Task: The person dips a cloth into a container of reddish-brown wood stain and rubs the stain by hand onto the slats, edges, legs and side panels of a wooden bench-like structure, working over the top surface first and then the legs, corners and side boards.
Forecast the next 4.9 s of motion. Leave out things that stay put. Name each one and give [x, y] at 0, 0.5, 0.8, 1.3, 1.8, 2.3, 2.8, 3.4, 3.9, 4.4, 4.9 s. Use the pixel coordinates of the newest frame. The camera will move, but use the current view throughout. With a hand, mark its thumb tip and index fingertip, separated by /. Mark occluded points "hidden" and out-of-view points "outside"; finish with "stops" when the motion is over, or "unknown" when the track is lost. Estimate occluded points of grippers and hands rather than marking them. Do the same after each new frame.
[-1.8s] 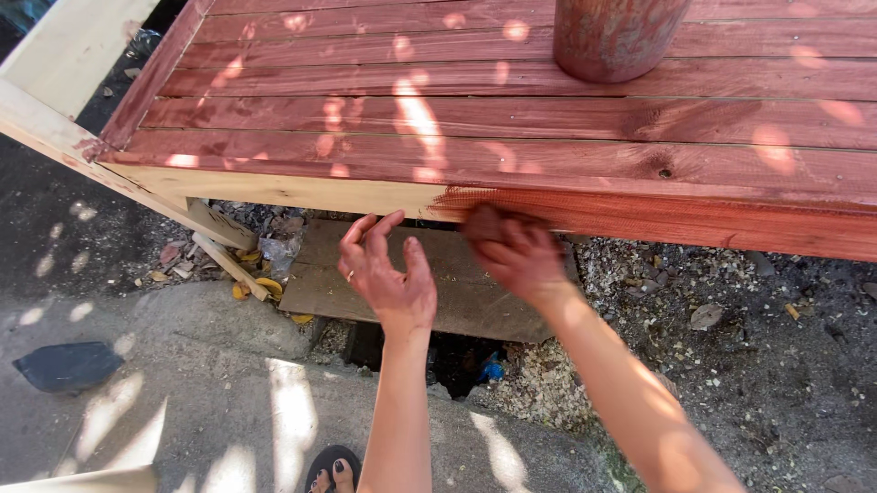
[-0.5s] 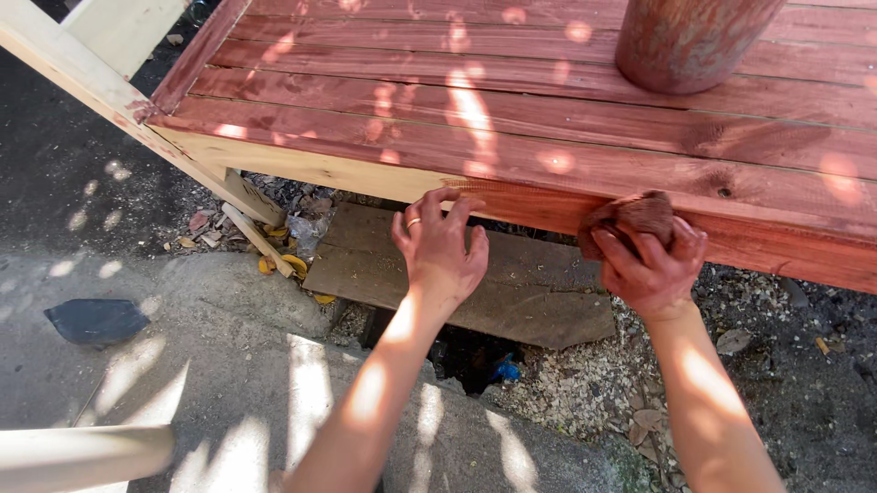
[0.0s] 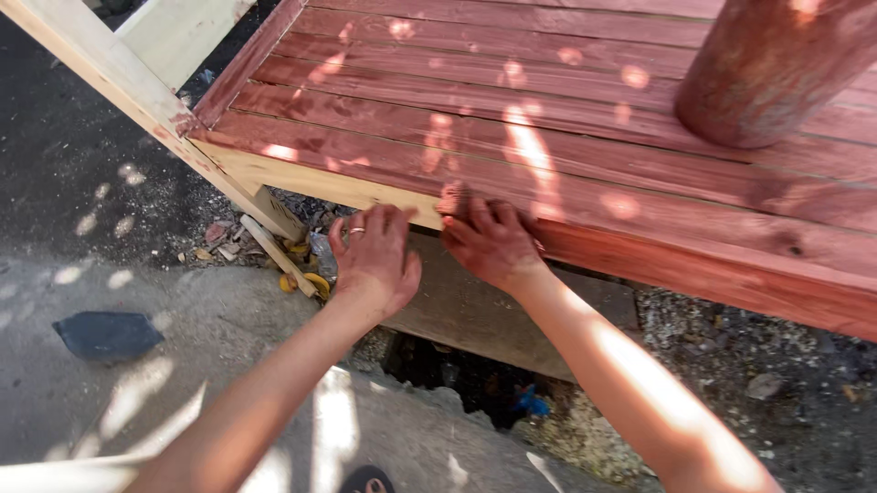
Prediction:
stain-soaked reddish-brown cloth: [463, 205] [373, 204] [591, 274] [410, 225] [527, 250] [529, 229] [298, 161] [337, 166] [400, 176] [352, 163] [321, 160]
left hand: [408, 261]/[403, 214] [313, 217]/[294, 189] [367, 229]/[360, 197] [338, 221]/[325, 190] [349, 233]/[333, 201] [359, 221]/[344, 190] [237, 194]/[221, 175] [267, 206]/[257, 189] [274, 220]/[267, 201] [288, 207]/[281, 191] [285, 197]/[283, 182]
right hand: [461, 247]/[450, 229] [392, 244]/[382, 226] [592, 310]/[565, 302] [424, 267]/[416, 257] [541, 289]/[520, 277] [540, 257]/[508, 248] [307, 192]/[295, 185] [351, 189]/[327, 179] [406, 205]/[380, 188] [356, 194]/[342, 177] [319, 185]/[301, 170]

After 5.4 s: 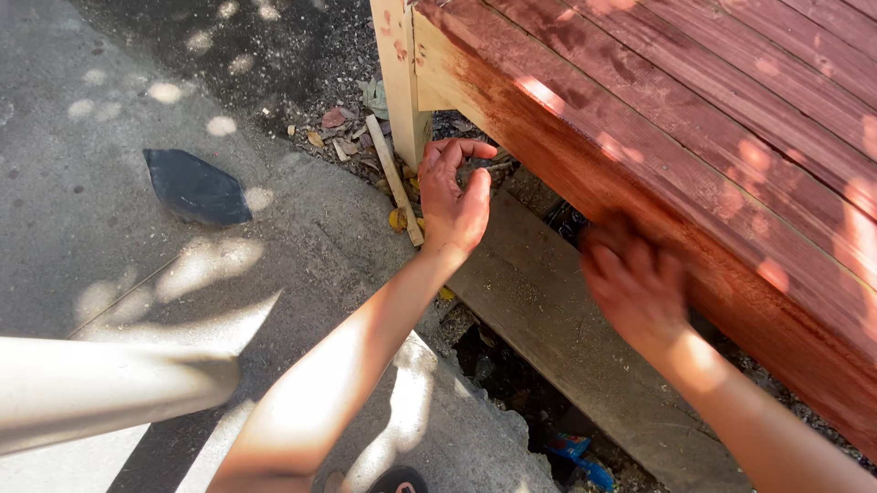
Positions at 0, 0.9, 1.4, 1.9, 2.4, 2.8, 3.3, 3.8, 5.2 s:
stain-soaked reddish-brown cloth: [617, 240] [573, 187] [771, 328] [481, 69] [465, 150] [422, 76] [413, 12] [464, 63] [447, 90]
left hand: [480, 174]/[486, 157] [484, 178]/[490, 164] [526, 193]/[530, 168] [451, 173]/[436, 139] [468, 148]/[430, 138] [456, 75]/[397, 59] outside [492, 62]/[444, 5] [450, 81]/[415, 56]
right hand: [598, 267]/[596, 248] [553, 249]/[549, 209] [719, 346]/[724, 318] [459, 110]/[458, 91] [549, 81]/[518, 71] [535, 73]/[542, 34] [512, 77]/[527, 54] [517, 72]/[531, 51] [522, 78]/[533, 50]

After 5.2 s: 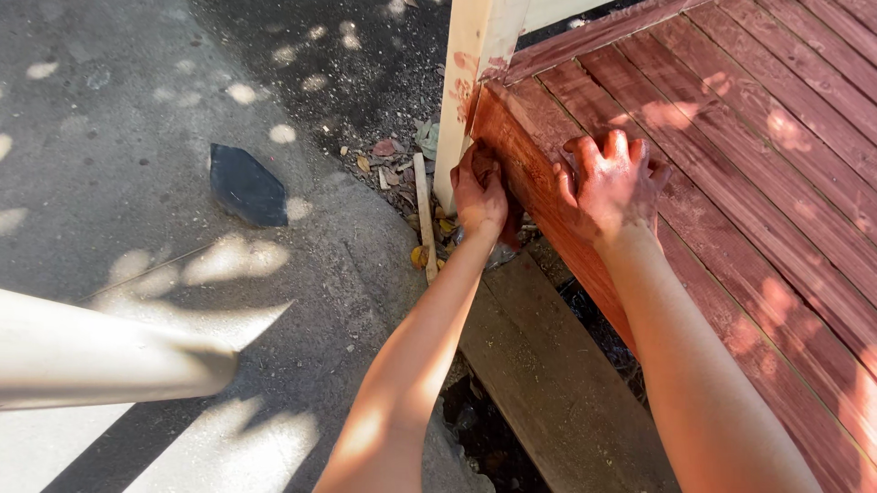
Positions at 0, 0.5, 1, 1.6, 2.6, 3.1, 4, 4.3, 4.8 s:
stain-soaked reddish-brown cloth: [488, 167] [470, 157] [472, 148] [467, 170] [484, 167] [526, 200] [482, 135] [488, 142] [476, 122]
left hand: [492, 160]/[466, 131] [469, 194]/[468, 133] [485, 170]/[469, 113] [470, 161]/[449, 137] [502, 170]/[482, 134] [548, 220]/[536, 173] [518, 144]/[501, 106] [535, 176]/[520, 112] [514, 134]/[496, 95]
right hand: [559, 174]/[575, 152] [560, 179]/[570, 156] [564, 184]/[570, 160] [564, 192]/[571, 165] [563, 186]/[569, 162] [574, 170]/[579, 142] [567, 182]/[583, 128] [564, 184]/[581, 130] [568, 189]/[590, 128]

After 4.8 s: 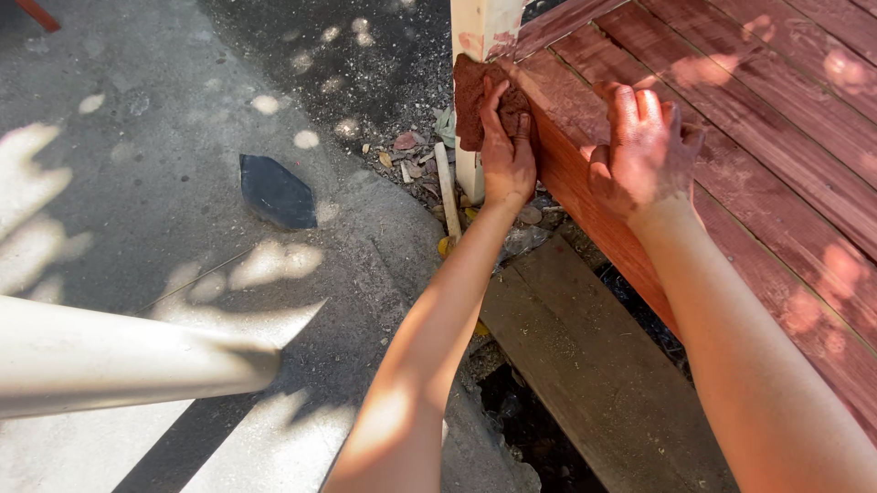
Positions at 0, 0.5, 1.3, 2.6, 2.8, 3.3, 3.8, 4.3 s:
stain-soaked reddish-brown cloth: [485, 99] [482, 142] [484, 128] [530, 85] [528, 97] [706, 281] [778, 389] [646, 260]
left hand: [527, 107]/[504, 66] [512, 152]/[495, 121] [510, 132]/[492, 107] [612, 130]/[596, 64] [625, 126]/[603, 91] [756, 378]/[789, 310] [873, 428]/[789, 348] [719, 245]/[620, 212]
right hand: [591, 160]/[610, 89] [591, 161]/[601, 93] [595, 157]/[601, 91] [745, 125]/[766, 57] outside outside outside [865, 355]/[828, 312]

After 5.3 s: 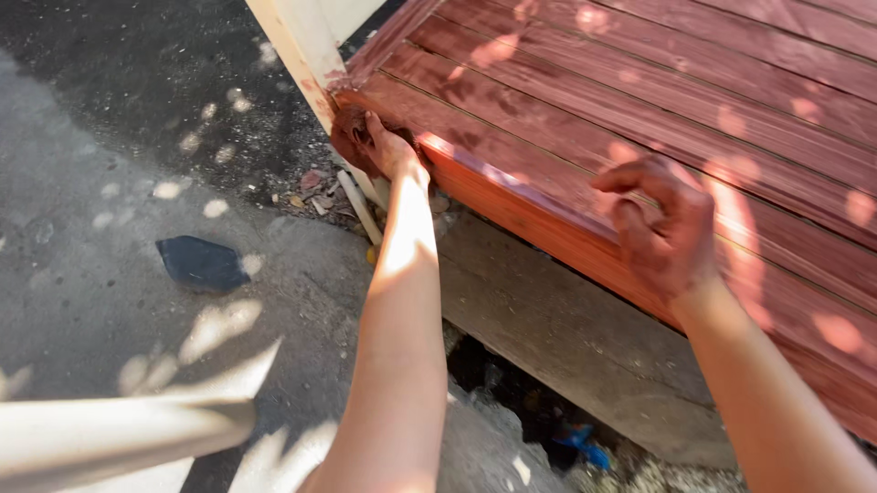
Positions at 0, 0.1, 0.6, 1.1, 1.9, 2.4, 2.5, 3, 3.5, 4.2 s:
stain-soaked reddish-brown cloth: [359, 137] [374, 144] [543, 244] [749, 369] outside outside outside outside outside outside
left hand: [347, 88]/[353, 90] [379, 105]/[382, 110] [572, 210]/[551, 206] [847, 370]/[732, 354] outside outside outside outside outside outside
right hand: [626, 203]/[604, 181] [638, 213]/[608, 192] outside/[846, 267] outside outside outside outside outside outside unknown

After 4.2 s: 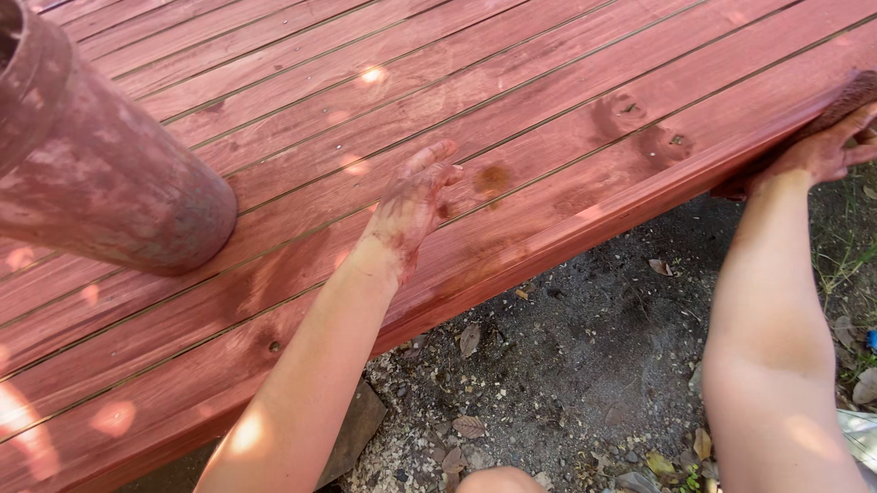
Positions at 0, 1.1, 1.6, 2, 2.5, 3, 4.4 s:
stain-soaked reddish-brown cloth: [843, 110] [425, 331] [377, 352] [537, 269] [712, 193] [842, 148] [630, 234]
left hand: [452, 172]/[452, 147] [358, 221]/[368, 184] [367, 215]/[379, 181] [471, 194]/[472, 166] [619, 206]/[608, 170] [686, 178]/[658, 151] [590, 190]/[596, 167]
right hand: outside [391, 340]/[455, 306] [343, 351]/[399, 330] [528, 255]/[563, 251] [714, 171]/[740, 183] [849, 116]/[868, 135] [628, 223]/[664, 218]

